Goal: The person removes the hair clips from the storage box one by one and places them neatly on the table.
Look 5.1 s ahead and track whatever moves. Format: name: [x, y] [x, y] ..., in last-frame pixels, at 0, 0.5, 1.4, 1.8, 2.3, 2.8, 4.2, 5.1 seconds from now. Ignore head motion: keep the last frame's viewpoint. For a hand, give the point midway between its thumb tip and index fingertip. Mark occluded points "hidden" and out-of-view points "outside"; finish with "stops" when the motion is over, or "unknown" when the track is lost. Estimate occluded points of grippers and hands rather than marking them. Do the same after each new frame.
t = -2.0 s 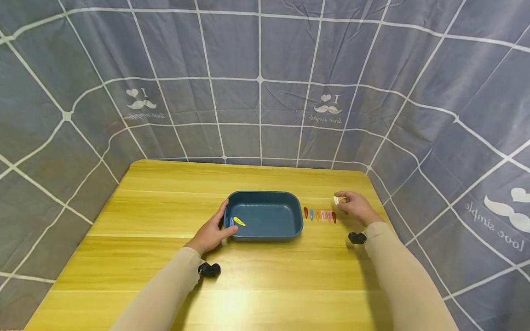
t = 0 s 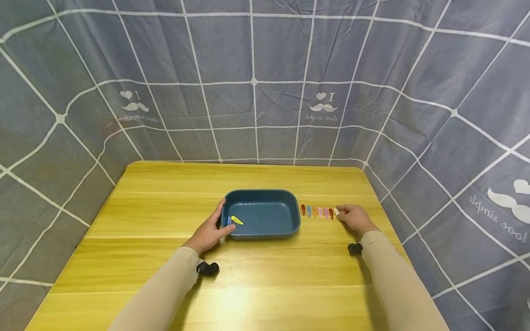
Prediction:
right hand: [334, 213] [334, 214] [333, 214] [334, 215] [334, 214] [333, 201] [250, 199] [232, 211]

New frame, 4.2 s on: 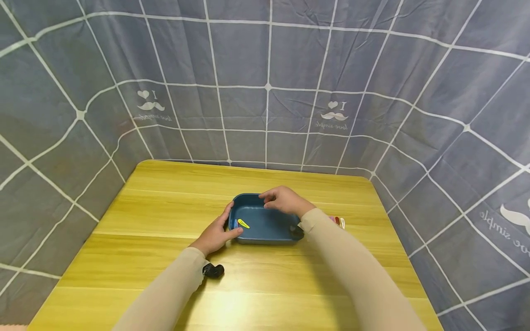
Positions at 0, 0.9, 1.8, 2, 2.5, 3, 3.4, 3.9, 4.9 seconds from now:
yellow hair clip: [243, 223] [243, 223] [241, 223] [240, 223] [241, 225] [240, 224] [240, 226] [242, 224] [265, 201]
right hand: [259, 202] [241, 213] [238, 223] [236, 225] [238, 226] [236, 226] [238, 226] [239, 225] [260, 199]

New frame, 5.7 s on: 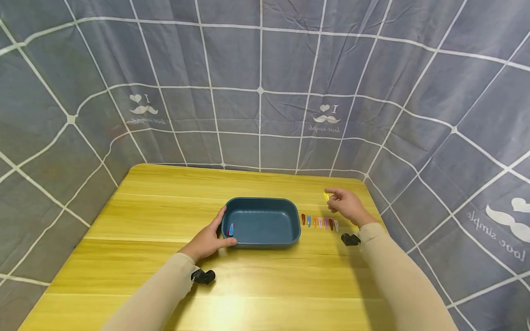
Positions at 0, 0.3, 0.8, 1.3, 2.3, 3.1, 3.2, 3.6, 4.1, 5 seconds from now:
yellow hair clip: [327, 196] [339, 202] [344, 213] [343, 221] stops
right hand: [324, 197] [336, 202] [342, 213] [341, 221] stops

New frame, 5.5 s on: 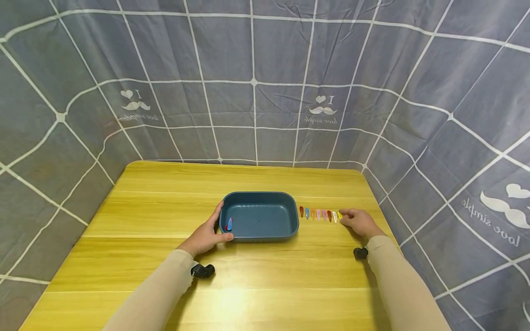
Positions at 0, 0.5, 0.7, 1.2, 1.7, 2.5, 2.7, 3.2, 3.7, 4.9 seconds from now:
blue hair clip: [229, 224] [229, 224] [229, 224] [229, 224] [229, 224] [229, 224] [229, 228] [232, 227] [234, 224] [243, 204]
right hand: [338, 216] [339, 208] [327, 198] [272, 198] [244, 199] [226, 221] [225, 228] [228, 229] [231, 227] [242, 209]

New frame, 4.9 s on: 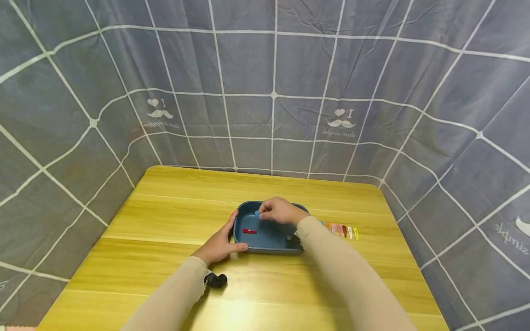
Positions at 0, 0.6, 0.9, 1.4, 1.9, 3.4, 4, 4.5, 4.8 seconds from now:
blue hair clip: [258, 213] [271, 208] [275, 206] [283, 203] [301, 199] [362, 223] [361, 228] stops
right hand: [257, 218] [267, 208] [271, 207] [280, 203] [298, 200] [359, 223] [358, 229] stops

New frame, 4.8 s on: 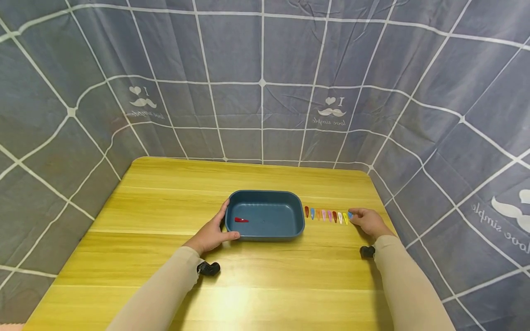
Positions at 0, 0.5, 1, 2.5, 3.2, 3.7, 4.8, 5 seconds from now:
right hand: [348, 216] [348, 216] [348, 217] [349, 205] [340, 198] [336, 197] [319, 195] [315, 195]

